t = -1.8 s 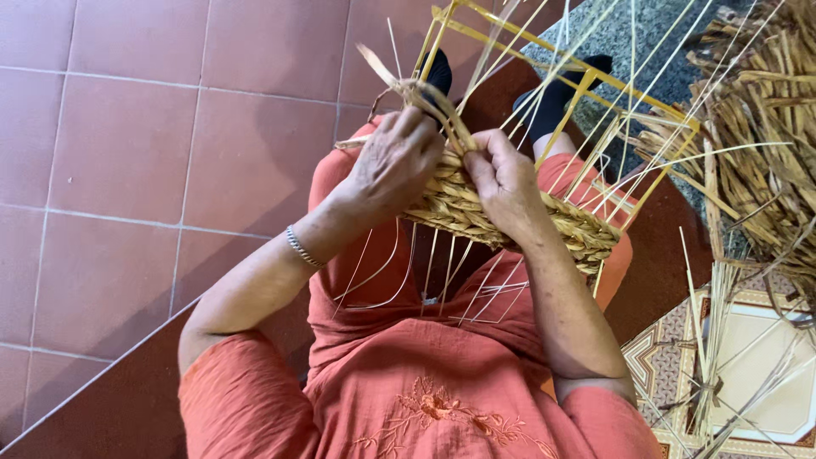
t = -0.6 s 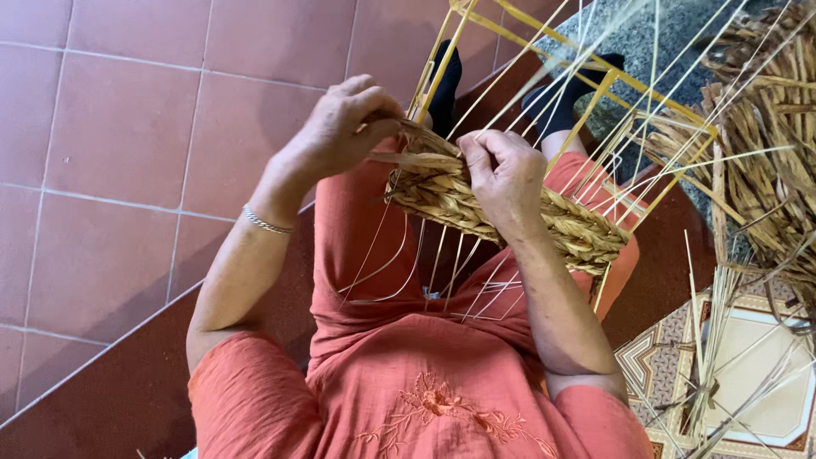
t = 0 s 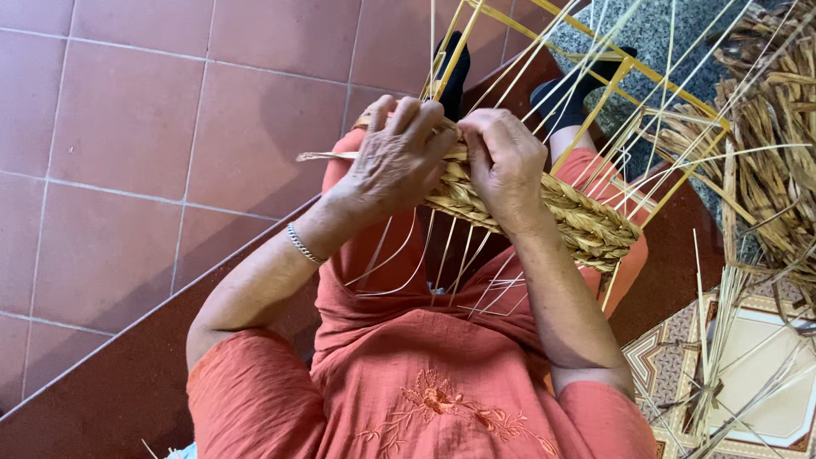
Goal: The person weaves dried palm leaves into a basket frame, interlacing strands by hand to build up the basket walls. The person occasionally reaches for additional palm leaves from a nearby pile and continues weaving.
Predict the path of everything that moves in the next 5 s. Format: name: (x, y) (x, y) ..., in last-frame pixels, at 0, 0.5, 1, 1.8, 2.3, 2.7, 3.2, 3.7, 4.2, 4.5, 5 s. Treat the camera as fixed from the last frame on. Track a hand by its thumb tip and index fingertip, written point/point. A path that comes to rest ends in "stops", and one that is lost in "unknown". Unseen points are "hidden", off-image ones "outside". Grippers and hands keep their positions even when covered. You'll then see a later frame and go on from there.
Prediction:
partly woven basket on yellow frame: (556, 179) (560, 176) (559, 178) (558, 169) (560, 165) (558, 170) (554, 166) (552, 169) (551, 168) (553, 162) (551, 159)
dried palm leaf strand: (370, 117) (384, 115) (395, 118) (387, 110) hidden hidden hidden (406, 116) (398, 130) (334, 55) (436, 44)
left hand: (443, 164)/(454, 148) (454, 184)/(461, 174) (388, 188)/(390, 168) (415, 208)/(426, 183) (475, 106)/(481, 86) (407, 146)/(424, 149) (420, 142)/(447, 104) (399, 142)/(387, 111) (389, 131)/(379, 117) (419, 116)/(426, 96) (429, 89)/(432, 71)
right hand: (463, 126)/(465, 123) (464, 133)/(466, 125) (464, 132)/(464, 126) (468, 131)/(475, 129) (476, 138)/(475, 131) (459, 127)/(469, 109) (452, 134)/(454, 129) (462, 121)/(491, 90) (434, 153)/(432, 127) (452, 110)/(454, 111) (456, 103)/(470, 81)

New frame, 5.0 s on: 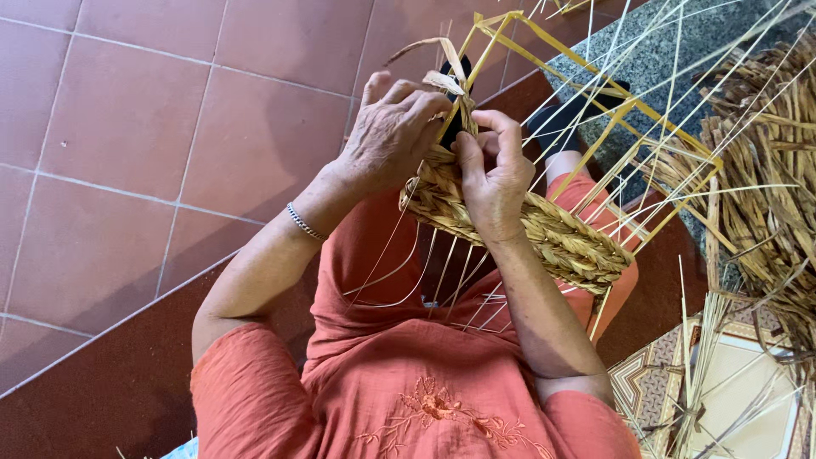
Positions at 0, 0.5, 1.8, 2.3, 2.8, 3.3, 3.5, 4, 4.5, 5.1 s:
partly woven basket on yellow frame: (548, 191) (544, 185) (545, 196) (543, 192) (541, 192) (520, 209) (513, 203) (503, 184) (503, 184) (496, 185)
dried palm leaf strand: (446, 79) (440, 84) (395, 97) (351, 64) (356, 41) (523, 234) (512, 184) stops
left hand: (437, 119)/(442, 103) (433, 133)/(442, 124) (371, 82)/(375, 89) (307, 31)/(324, 64) (230, 14)/(295, 48) (445, 257)/(466, 221) (416, 188)/(407, 162) (424, 126)/(433, 106) (406, 131)/(412, 124) (409, 127)/(408, 117)
right hand: (462, 134)/(476, 115) (427, 145)/(445, 147) (502, 233)/(507, 226) (499, 231)/(505, 226) (509, 226)/(511, 220) (494, 172)/(484, 162) (502, 181)/(500, 176) (497, 190)/(493, 184) (504, 184)/(499, 179) (507, 184)/(503, 177)

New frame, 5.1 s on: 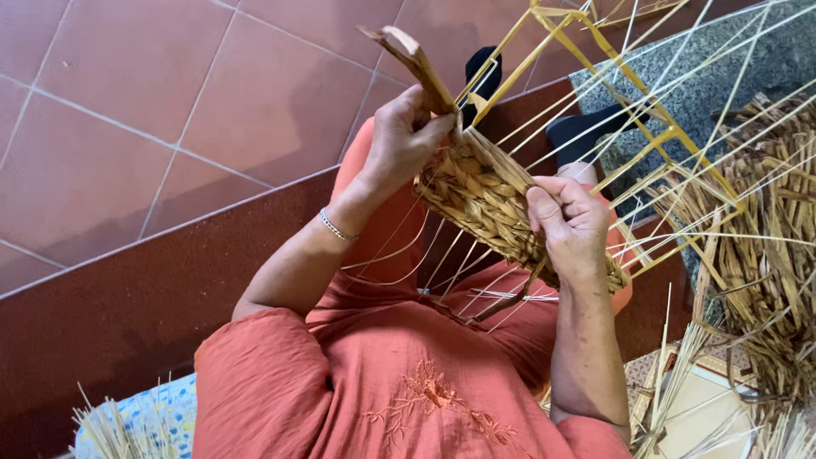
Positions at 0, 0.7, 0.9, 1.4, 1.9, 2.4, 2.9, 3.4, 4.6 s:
partly woven basket on yellow frame: (523, 191) (546, 199) (554, 202) (537, 211) (526, 220) (516, 211) (528, 212) (537, 213) (537, 219)
dried palm leaf strand: (535, 198) (457, 171) (438, 182) (426, 208) (431, 205) (434, 225) (499, 208) (529, 171) (507, 200)
left hand: (447, 118)/(447, 107) (461, 118)/(465, 121) (471, 134)/(471, 121) (444, 145)/(444, 132) (423, 173)/(439, 140) (416, 197)/(456, 165) (463, 153)/(470, 142) (487, 171)/(495, 141) (489, 152)/(502, 128)
right hand: (533, 192)/(530, 184) (444, 226)/(451, 209) (446, 219)/(444, 211) (482, 163)/(464, 128) (472, 159)/(468, 157) (550, 189)/(548, 196) (534, 237)/(531, 233) (553, 182)/(554, 162) (502, 214)/(526, 209)

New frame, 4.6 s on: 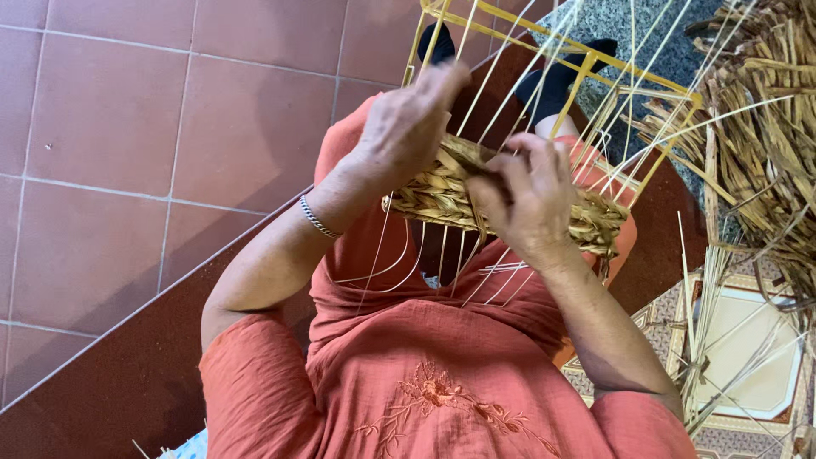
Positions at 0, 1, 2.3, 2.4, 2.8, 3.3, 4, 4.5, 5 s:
partly woven basket on yellow frame: (510, 172) (514, 175) (539, 194) (540, 200) (519, 191) (512, 190) (511, 198) stops
dried palm leaf strand: hidden hidden (750, 190) (714, 167) (602, 233) (591, 226) (597, 229) (587, 209) (607, 231)
left hand: (442, 115)/(448, 86) (461, 138)/(464, 127) (447, 162)/(454, 148) (445, 161)/(455, 150) (417, 191)/(432, 176) (436, 160)/(447, 143) (451, 156)/(475, 149) (474, 166)/(474, 150) (462, 162)/(458, 151)
right hand: (472, 176)/(497, 164) (488, 152)/(500, 146) (703, 158)/(715, 157) (711, 175)/(718, 172) (484, 176)/(502, 183) (461, 168)/(485, 174) (500, 191)/(511, 175) (526, 173)/(529, 164) (487, 187)/(506, 191)

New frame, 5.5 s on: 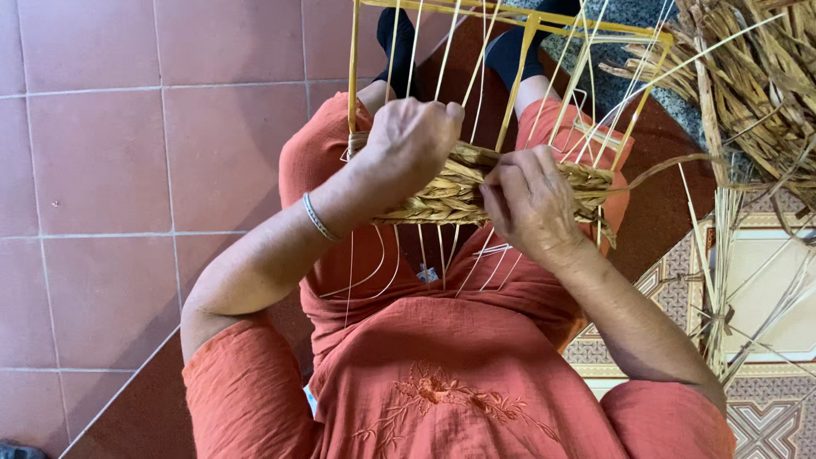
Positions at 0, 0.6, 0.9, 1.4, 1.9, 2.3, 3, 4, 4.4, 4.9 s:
partly woven basket on yellow frame: (485, 159) (487, 161) (487, 155) (488, 158) (482, 163) (477, 165) (482, 163) (496, 170) (511, 166) (507, 169)
dried palm leaf strand: (587, 181) (603, 140) (548, 152) (551, 150) (564, 164) (531, 165) (603, 135) hidden hidden hidden
dried palm leaf strand: hidden hidden hidden hidden hidden hidden hidden (764, 133) (766, 110) (705, 168)
left hand: (441, 121)/(441, 123) (455, 177)/(455, 151) (471, 136)/(459, 139) (480, 138)/(481, 119) (443, 135)/(439, 133) (439, 125)/(459, 79) (458, 153)/(472, 141) (485, 146)/(485, 95) (493, 159)/(488, 143) (487, 159)/(485, 149)
right hand: (481, 185)/(497, 175) (506, 137)/(515, 134) (515, 141)/(514, 148) (514, 142)/(511, 149) (473, 144)/(502, 149) (503, 178)/(526, 158) (510, 142)/(511, 132) (557, 174)/(565, 173) (728, 104)/(769, 87) (695, 173)/(715, 156)

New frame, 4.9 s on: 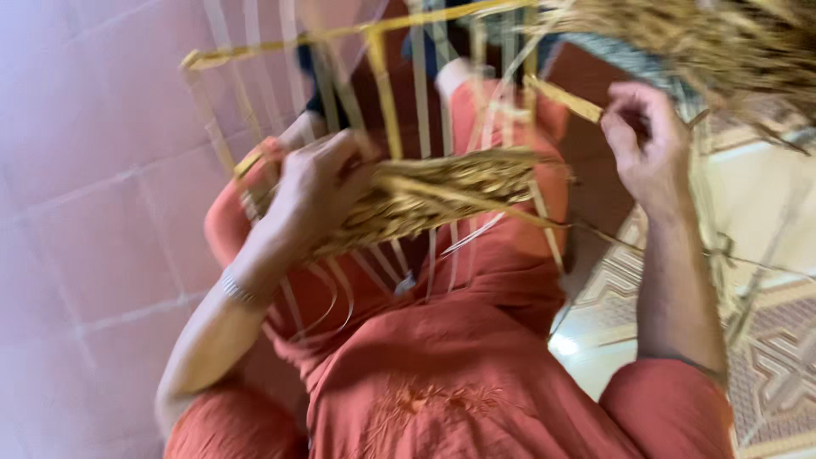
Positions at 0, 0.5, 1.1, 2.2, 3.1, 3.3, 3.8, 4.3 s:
dried palm leaf strand: (593, 112) (499, 188) (500, 160) (417, 52) (368, 71) (372, 84) (420, 106) (480, 135)
left hand: (372, 169)/(365, 160) (350, 194)/(351, 185) (355, 176)/(355, 173) (375, 141)/(362, 122) (378, 152)/(382, 143) (377, 164)/(385, 155) (391, 157)/(388, 165) (410, 147)/(390, 159)
right hand: (601, 114)/(611, 93) (398, 176)/(413, 167) (374, 165)/(407, 165) (395, 113)/(391, 108) (412, 129)/(412, 125) (419, 131)/(423, 122) (445, 134)/(440, 126) (525, 104)/(506, 111)

